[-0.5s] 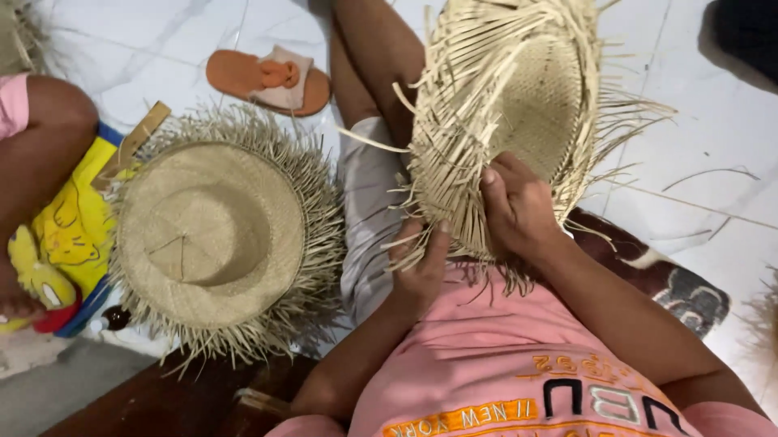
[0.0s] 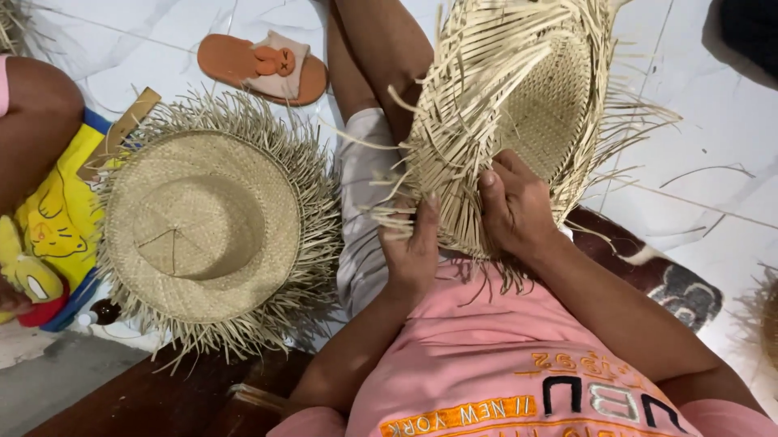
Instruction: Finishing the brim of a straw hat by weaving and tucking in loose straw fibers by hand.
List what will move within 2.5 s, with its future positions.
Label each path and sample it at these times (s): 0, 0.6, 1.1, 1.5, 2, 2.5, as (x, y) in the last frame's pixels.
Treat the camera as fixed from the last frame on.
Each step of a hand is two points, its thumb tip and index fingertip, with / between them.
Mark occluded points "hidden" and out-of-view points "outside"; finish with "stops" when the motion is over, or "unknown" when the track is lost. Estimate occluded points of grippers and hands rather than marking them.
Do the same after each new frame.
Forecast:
unfinished straw hat with loose fibers: (511, 121) (519, 118) (515, 112) (516, 113) (524, 113) (512, 104)
left hand: (436, 194)/(442, 221) (450, 235)/(439, 223) (422, 198)/(423, 203) (415, 160)/(421, 191) (429, 197)/(427, 191) (403, 148)/(416, 151)
right hand: (489, 174)/(486, 198) (494, 173)/(494, 196) (479, 186)/(488, 205) (476, 188)/(489, 208) (477, 191)/(491, 205) (465, 203)/(483, 203)

